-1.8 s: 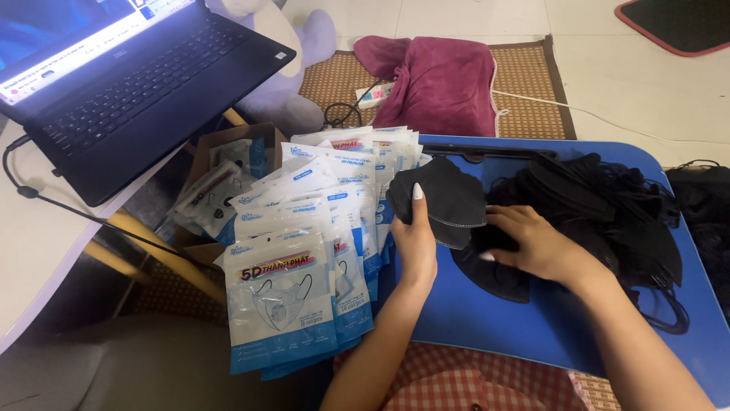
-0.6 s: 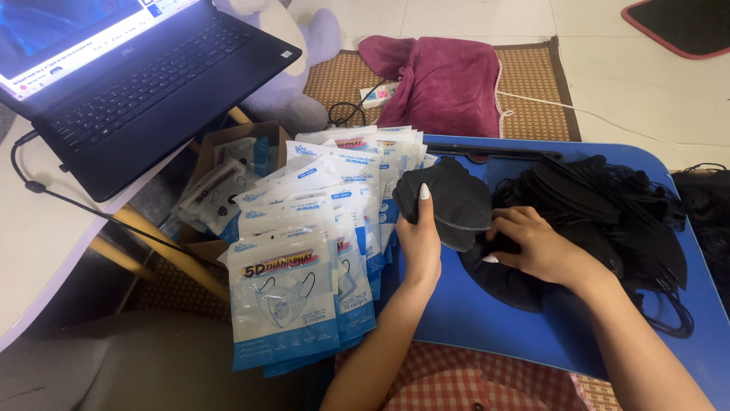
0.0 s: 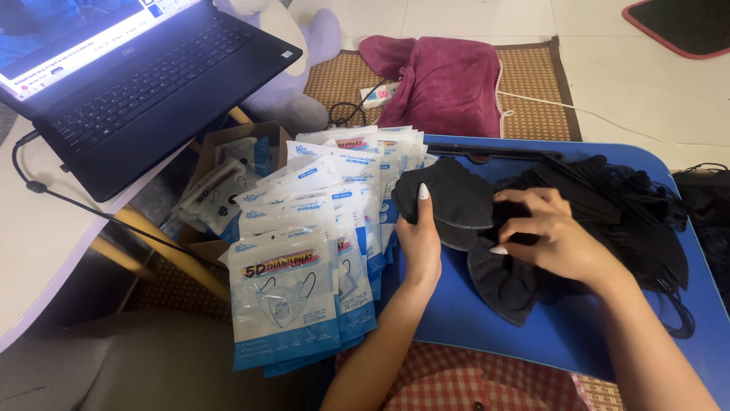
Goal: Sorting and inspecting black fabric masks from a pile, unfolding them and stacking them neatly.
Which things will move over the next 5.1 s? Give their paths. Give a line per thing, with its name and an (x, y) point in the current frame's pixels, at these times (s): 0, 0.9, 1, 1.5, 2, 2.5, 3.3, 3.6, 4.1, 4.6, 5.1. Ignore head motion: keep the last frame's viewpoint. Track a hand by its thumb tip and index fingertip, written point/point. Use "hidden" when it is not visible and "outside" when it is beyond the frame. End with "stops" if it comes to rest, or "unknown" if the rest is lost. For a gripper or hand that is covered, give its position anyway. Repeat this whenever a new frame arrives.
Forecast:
stack of black masks: (447, 201) (442, 200) (445, 201) (460, 209) (481, 214) (491, 216) (437, 186) stops
black fabric mask: (504, 277) (547, 260) (545, 251) (509, 234) (508, 228) hidden hidden hidden hidden hidden hidden
black fabric mask: hidden (502, 266) (502, 266) (502, 266) (502, 266) (502, 266) (502, 266) (502, 266) (493, 265) (500, 265) (505, 214)
left hand: (423, 191)/(424, 183) (423, 191)/(421, 185) (429, 190)/(424, 186) (473, 195)/(477, 217) (515, 222)/(503, 211) (501, 238)/(492, 197) (438, 201)/(428, 185) stops
right hand: (500, 252)/(502, 248) (541, 221)/(532, 206) (543, 211)/(536, 194) (522, 198)/(517, 187) (521, 199)/(518, 188) (483, 233)/(488, 184) (489, 250)/(494, 199) (494, 244)/(490, 221) (484, 272)/(484, 239) (501, 247)/(505, 236) (543, 196)/(556, 198)

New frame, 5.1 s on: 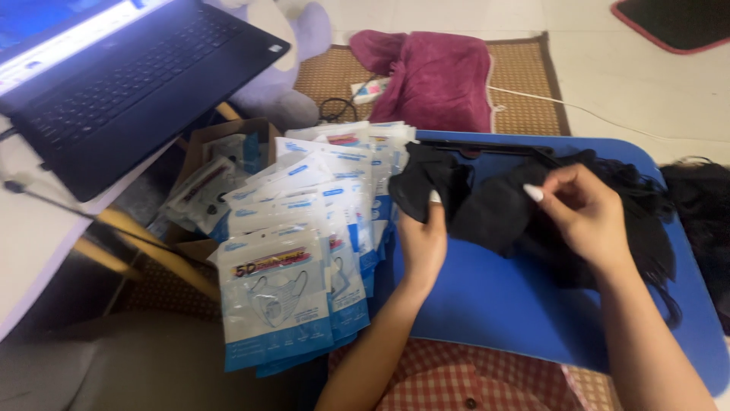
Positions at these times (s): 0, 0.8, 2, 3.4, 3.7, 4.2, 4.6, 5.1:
stack of black masks: (429, 185) (474, 212) (440, 192) (467, 197) (481, 187) (470, 183) (477, 179) (488, 171)
black fabric mask: (497, 210) (497, 236) hidden hidden hidden hidden hidden hidden
left hand: (435, 195)/(422, 180) (495, 220)/(487, 223) (440, 189)/(444, 188) (435, 193)/(425, 172) (436, 190)/(415, 170) (461, 195)/(461, 194) (474, 180)/(476, 182) (489, 159)/(490, 162)
right hand: (535, 191)/(548, 193) (502, 206)/(504, 202) (498, 200)/(518, 184) (489, 234)/(489, 223) (503, 200)/(497, 204) (513, 187)/(511, 190) (499, 213)/(499, 186) (485, 194)/(508, 149)

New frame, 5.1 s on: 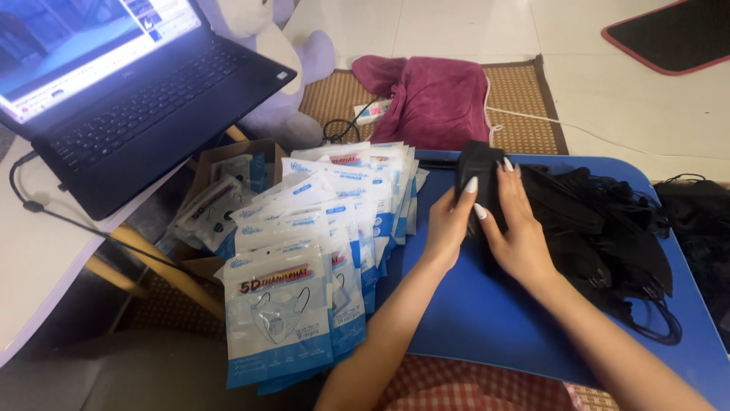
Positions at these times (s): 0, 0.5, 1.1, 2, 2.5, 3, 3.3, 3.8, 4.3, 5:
right hand: (479, 211)/(499, 168) (484, 216)/(497, 178) (468, 229)/(494, 180) (479, 225)/(499, 180) (482, 223)/(499, 179) (481, 225)/(501, 179) (479, 225)/(501, 177) (523, 206)/(538, 164) (516, 212)/(506, 178) (478, 225)/(504, 179)

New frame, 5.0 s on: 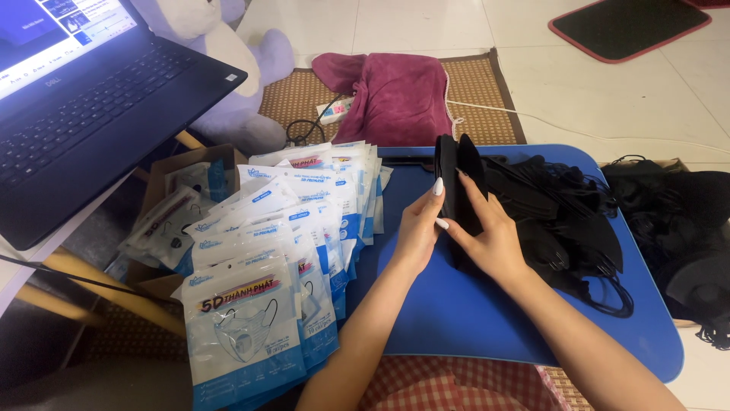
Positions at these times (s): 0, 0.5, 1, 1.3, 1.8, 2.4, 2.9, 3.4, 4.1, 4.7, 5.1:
right hand: (442, 221)/(464, 174) (445, 221)/(465, 174) (480, 205)/(473, 166) (461, 209)/(463, 172) (445, 219)/(465, 173) (467, 209)/(467, 171) (470, 206)/(458, 176) (451, 212)/(457, 175) (449, 216)/(459, 177) (466, 208)/(474, 164) (474, 208)/(458, 175)

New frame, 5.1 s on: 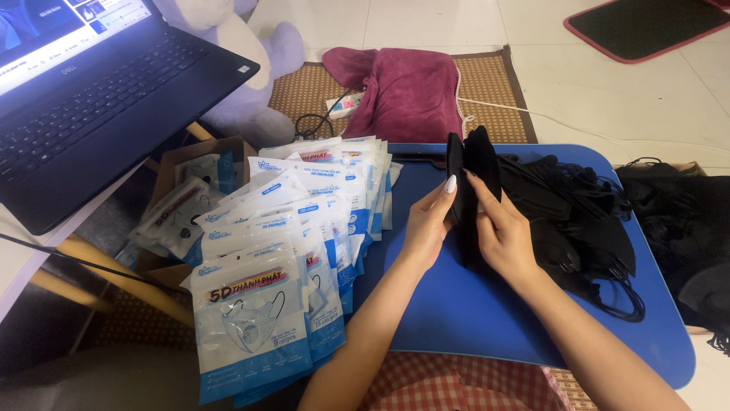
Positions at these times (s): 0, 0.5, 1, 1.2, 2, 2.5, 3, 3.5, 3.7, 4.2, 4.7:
right hand: (485, 206)/(470, 173) (472, 206)/(469, 172) (453, 215)/(471, 171) (452, 217)/(472, 171) (485, 207)/(470, 173) (456, 213)/(471, 172) (457, 212)/(470, 171) (484, 206)/(470, 173) (464, 209)/(468, 173) (454, 217)/(467, 173) (469, 208)/(469, 173)

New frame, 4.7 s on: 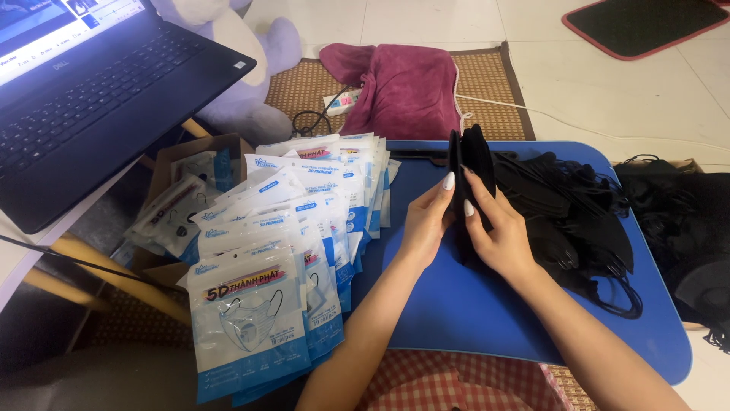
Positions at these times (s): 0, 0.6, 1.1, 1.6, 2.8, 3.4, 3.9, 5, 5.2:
stack of black masks: (468, 183) (465, 185) (454, 177) (423, 173) (428, 175) (435, 177) (438, 176) (447, 177) (446, 179)
black fabric mask: hidden hidden hidden (544, 202) (517, 181) (547, 161) (540, 157) (478, 172) (458, 179)
left hand: (459, 175)/(460, 166) (454, 174)/(459, 170) (460, 172)/(458, 165) (421, 173)/(417, 165) (420, 176)/(421, 165) (426, 176)/(429, 167) (435, 173)/(427, 165) (447, 173)/(445, 166) (442, 172)/(433, 162)
right hand: (467, 206)/(467, 170) (479, 204)/(492, 158) (448, 220)/(453, 177) (471, 212)/(492, 170) (513, 196)/(521, 180) (581, 159)/(580, 163) (585, 162)/(582, 147) (460, 213)/(456, 193) (484, 192)/(489, 164)

